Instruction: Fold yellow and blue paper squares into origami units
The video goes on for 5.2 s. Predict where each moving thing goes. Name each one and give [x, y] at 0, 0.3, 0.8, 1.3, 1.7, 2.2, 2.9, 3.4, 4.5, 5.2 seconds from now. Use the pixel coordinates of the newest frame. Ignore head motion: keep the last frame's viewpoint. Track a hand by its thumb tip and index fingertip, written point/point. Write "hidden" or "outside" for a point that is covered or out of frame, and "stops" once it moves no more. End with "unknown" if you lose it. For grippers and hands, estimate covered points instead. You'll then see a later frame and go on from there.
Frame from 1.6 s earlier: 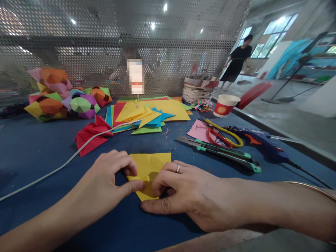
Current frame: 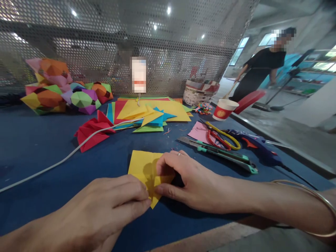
yellow origami paper: [149, 175] [148, 176] [148, 175] [148, 174] [149, 172] [151, 173] [153, 173] [154, 159] [152, 177] [152, 177]
left hand: [138, 206]/[151, 213] [139, 206]/[154, 214] [135, 209]/[157, 215] [136, 209]/[156, 206] [152, 196]/[145, 206] unknown
right hand: [154, 190]/[157, 178] [153, 186]/[162, 184] [152, 183]/[161, 183] [153, 185]/[161, 183] [151, 192]/[160, 179] [166, 173]/[165, 162] [171, 155]/[162, 150] [174, 160]/[163, 157] [155, 185]/[167, 183] [153, 188]/[166, 181]

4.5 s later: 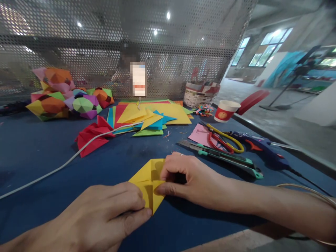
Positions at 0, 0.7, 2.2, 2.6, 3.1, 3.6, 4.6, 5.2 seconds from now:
yellow origami paper: [150, 183] [150, 183] [154, 181] [156, 180] [153, 161] [155, 174] [157, 180] [154, 176]
left hand: [136, 222]/[153, 221] [137, 225]/[156, 221] [145, 204]/[159, 208] [145, 215]/[161, 210] [122, 204]/[150, 189] [123, 199]/[148, 190] [117, 209]/[150, 202] [124, 217]/[154, 207]
right hand: [153, 192]/[166, 189] [151, 195]/[165, 187] [168, 176]/[165, 166] [163, 164]/[161, 154] [179, 156]/[164, 158] [168, 201]/[176, 207] [166, 190]/[167, 189] [156, 184]/[167, 183]

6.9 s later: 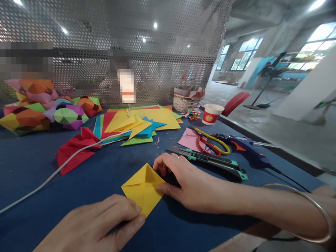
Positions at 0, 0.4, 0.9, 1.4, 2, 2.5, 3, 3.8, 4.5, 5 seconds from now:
yellow origami paper: [144, 188] [146, 197] [125, 176] [114, 184] [130, 163] [129, 168] [132, 176] [127, 185] [122, 191] [135, 164]
left hand: [126, 219]/[145, 221] [114, 206]/[139, 201] [131, 169]/[130, 161] [120, 175]/[120, 167] [104, 173]/[110, 167] [118, 180]/[106, 174] [121, 176]/[118, 168] [120, 176]/[121, 143] [114, 158]/[110, 169] [123, 171]/[111, 154]
right hand: [158, 188]/[156, 175] [161, 180]/[158, 179] [129, 156]/[134, 149] [108, 229]/[127, 193] [129, 180]/[142, 176] [132, 183]/[140, 178] [128, 190]/[139, 185] [133, 202]/[132, 196] [131, 203]/[136, 201] [134, 176]/[137, 175]

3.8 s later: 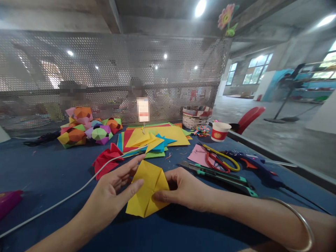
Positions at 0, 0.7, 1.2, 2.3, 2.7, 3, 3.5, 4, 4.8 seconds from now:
yellow origami paper: [148, 188] [145, 192] [154, 173] [154, 176] [155, 176] [156, 178] [158, 179] [157, 180] [157, 193]
left hand: [145, 179]/[143, 156] [142, 165]/[136, 175] [146, 177]/[136, 164] [144, 181]/[145, 175] [145, 180]/[150, 180] [144, 181]/[150, 177] [145, 182]/[151, 179] [145, 180]/[149, 178] [144, 184]/[150, 192]
right hand: [153, 201]/[151, 199] [151, 201]/[154, 203] [154, 182]/[154, 182] [155, 188]/[151, 182] [157, 188]/[155, 189] [158, 190]/[155, 188] [153, 181]/[158, 189] [153, 180]/[161, 189] [158, 192]/[156, 199]

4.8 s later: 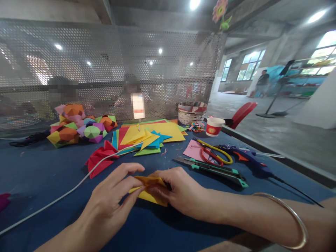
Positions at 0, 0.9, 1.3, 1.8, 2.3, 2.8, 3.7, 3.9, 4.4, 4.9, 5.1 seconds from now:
yellow origami paper: [151, 189] [150, 183] [145, 177] [148, 175] [147, 174] [143, 180] [139, 186] [141, 186] [144, 184] [141, 189] [146, 194]
left hand: [137, 181]/[144, 187] [139, 189]/[146, 186] [149, 181]/[144, 188] [150, 180]/[146, 190] [148, 182]/[142, 197] [148, 184]/[144, 187] [149, 193]/[146, 194] [148, 193]/[149, 194] [150, 190]/[150, 194] [141, 192]/[147, 198] [140, 199]/[143, 208]
right hand: [152, 187]/[151, 195] [160, 184]/[149, 181] [147, 182]/[145, 184] [150, 179]/[146, 184] [148, 182]/[147, 188] [148, 183]/[154, 190] [148, 188]/[150, 190] [152, 186]/[148, 175] [151, 190]/[144, 174] [148, 195]/[151, 193] [149, 197]/[145, 189]

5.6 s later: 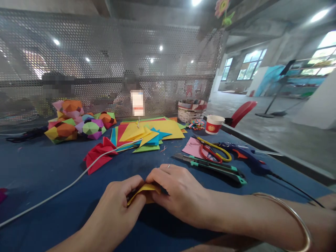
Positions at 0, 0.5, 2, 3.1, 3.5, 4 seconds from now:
yellow origami paper: [146, 192] [145, 186] [148, 183] [143, 170] [142, 169] [147, 181]
left hand: [142, 196]/[143, 203] [142, 187]/[142, 199] [142, 186]/[133, 202] [139, 175]/[130, 191] [142, 176]/[132, 194] [143, 184]/[132, 200]
right hand: [149, 189]/[150, 188] [150, 189]/[157, 196] [145, 193]/[158, 194] [152, 167]/[159, 180] [147, 176]/[151, 184] [147, 188]/[162, 187]

